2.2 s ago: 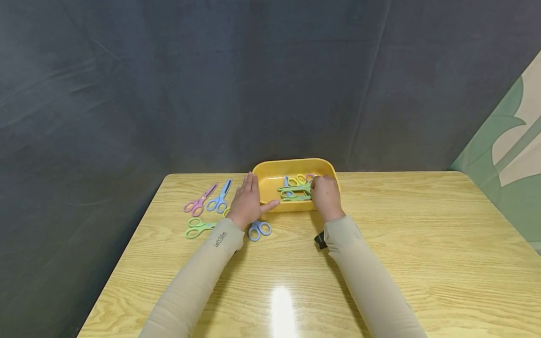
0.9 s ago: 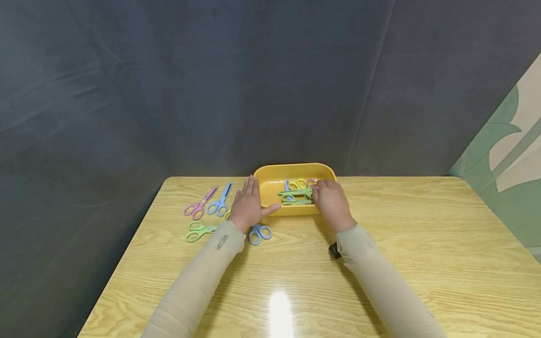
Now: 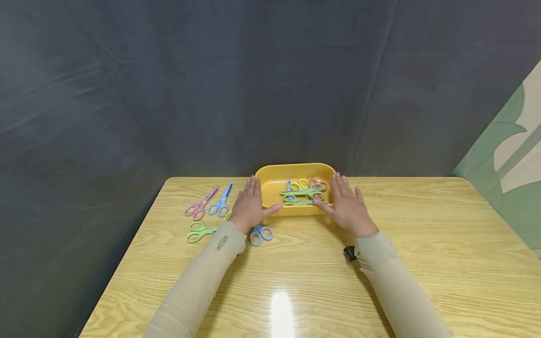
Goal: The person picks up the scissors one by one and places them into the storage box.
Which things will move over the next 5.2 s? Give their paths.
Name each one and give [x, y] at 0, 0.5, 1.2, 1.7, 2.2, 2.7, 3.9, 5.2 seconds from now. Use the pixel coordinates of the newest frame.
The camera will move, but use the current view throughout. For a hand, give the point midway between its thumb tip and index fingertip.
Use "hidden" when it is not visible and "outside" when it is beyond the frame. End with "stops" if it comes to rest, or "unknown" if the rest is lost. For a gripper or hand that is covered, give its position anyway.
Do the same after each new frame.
blue scissors: [259, 231] [259, 231] [259, 231] [259, 231] [259, 231] [258, 225] [258, 227] [249, 218]

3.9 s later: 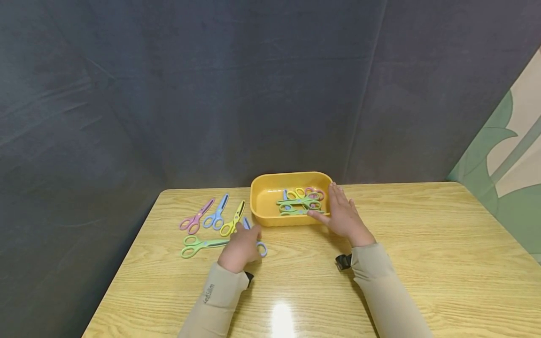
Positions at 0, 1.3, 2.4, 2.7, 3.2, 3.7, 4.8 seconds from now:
blue scissors: [254, 238] [245, 229] [241, 225] [239, 221] [235, 214] [236, 203] [250, 202]
left hand: [264, 250] [241, 237] [236, 226] [234, 222] [232, 214] [230, 202] [245, 202]

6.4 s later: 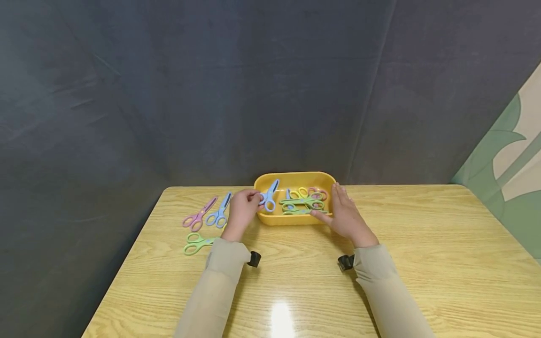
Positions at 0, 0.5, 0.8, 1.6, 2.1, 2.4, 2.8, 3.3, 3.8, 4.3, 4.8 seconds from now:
blue scissors: [270, 196] [273, 197] [273, 199] [277, 201] [279, 201] [279, 200] [279, 199] [279, 199] [278, 199] [279, 200] [277, 205]
left hand: [267, 195] [272, 195] [272, 195] [274, 201] [276, 201] [277, 200] [279, 200] stops

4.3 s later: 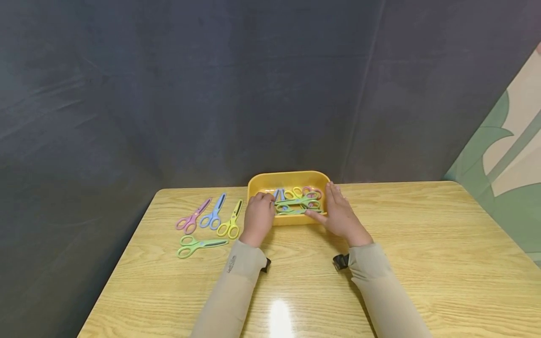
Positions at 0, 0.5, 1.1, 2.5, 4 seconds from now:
left hand: [280, 202] [276, 202] [252, 200] [241, 229] [243, 228]

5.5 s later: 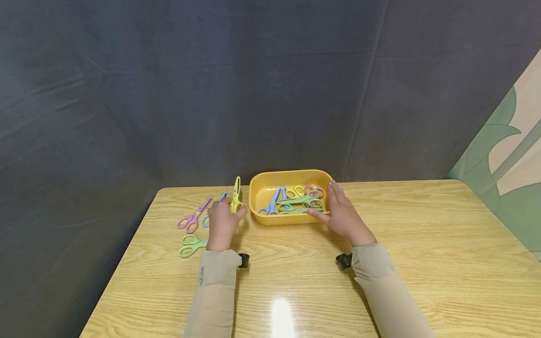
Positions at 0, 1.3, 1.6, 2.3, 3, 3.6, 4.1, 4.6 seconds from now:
yellow scissors: [236, 198] [251, 191] [258, 191] [264, 192] [267, 196] stops
left hand: [245, 205] [259, 197] [265, 197] [271, 200] [276, 208] stops

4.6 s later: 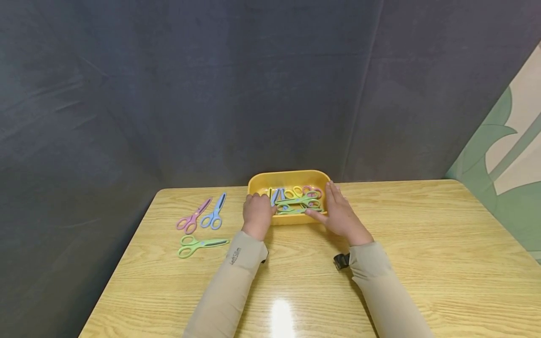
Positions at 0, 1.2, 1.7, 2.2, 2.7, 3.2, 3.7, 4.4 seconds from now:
left hand: [278, 208] [278, 205] [264, 201] [243, 200] [231, 208] [227, 214] [226, 218] [225, 222]

